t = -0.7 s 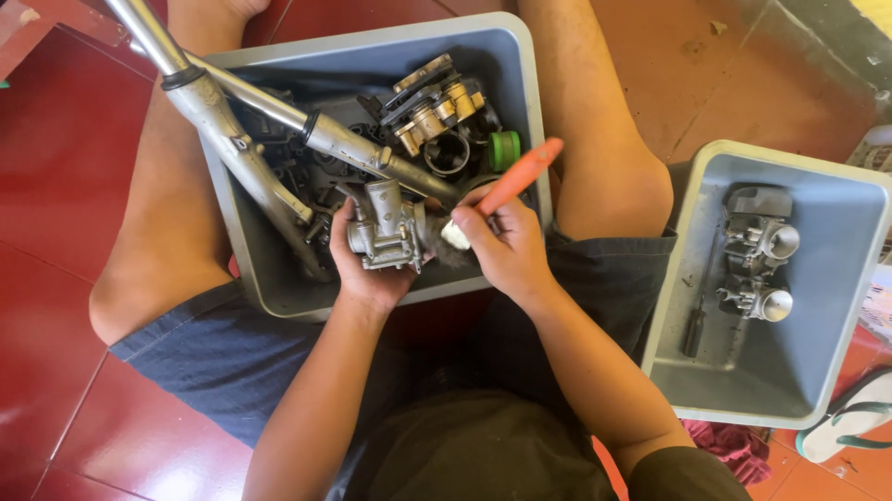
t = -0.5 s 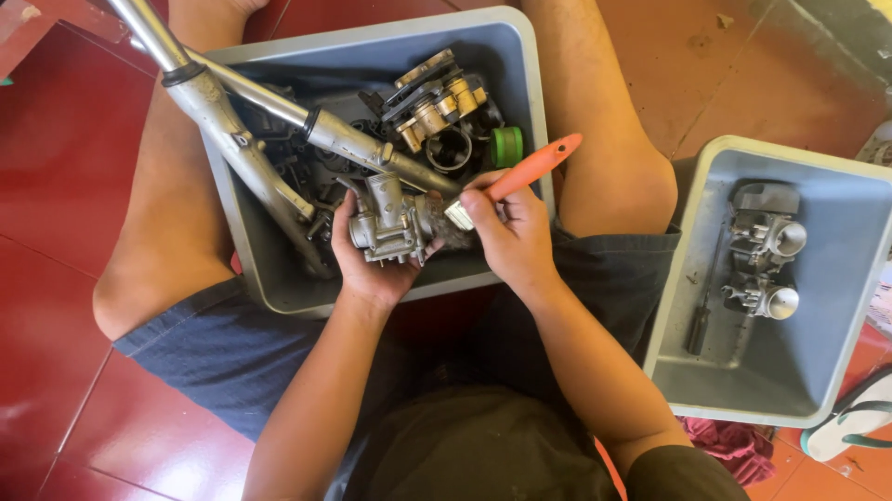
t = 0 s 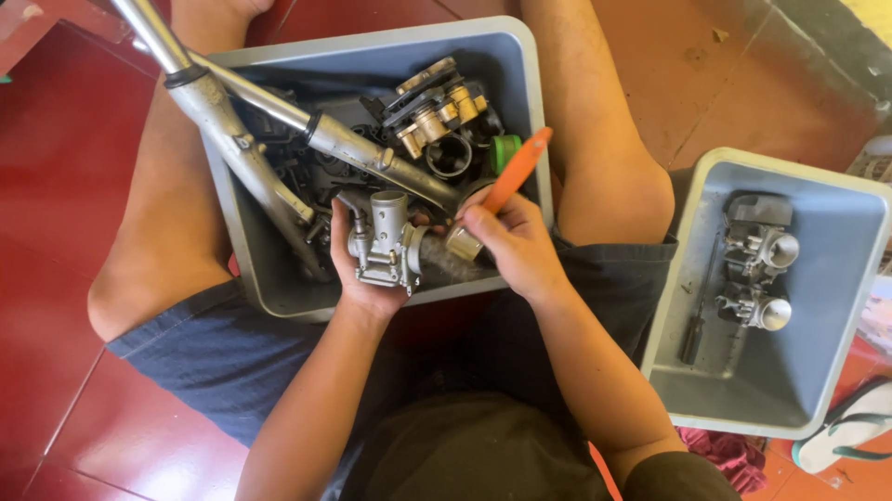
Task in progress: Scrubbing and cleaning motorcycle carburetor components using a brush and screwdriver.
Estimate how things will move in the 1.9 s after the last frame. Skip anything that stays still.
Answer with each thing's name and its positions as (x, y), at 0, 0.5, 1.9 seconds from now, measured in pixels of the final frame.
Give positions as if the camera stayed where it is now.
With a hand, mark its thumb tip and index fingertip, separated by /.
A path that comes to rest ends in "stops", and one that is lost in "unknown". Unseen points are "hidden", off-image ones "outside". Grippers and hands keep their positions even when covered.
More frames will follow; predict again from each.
silver metal carburetor: (386, 248) (390, 228) (401, 236)
left hand: (328, 203)/(400, 207) (346, 191)/(392, 192) (366, 205)/(387, 200)

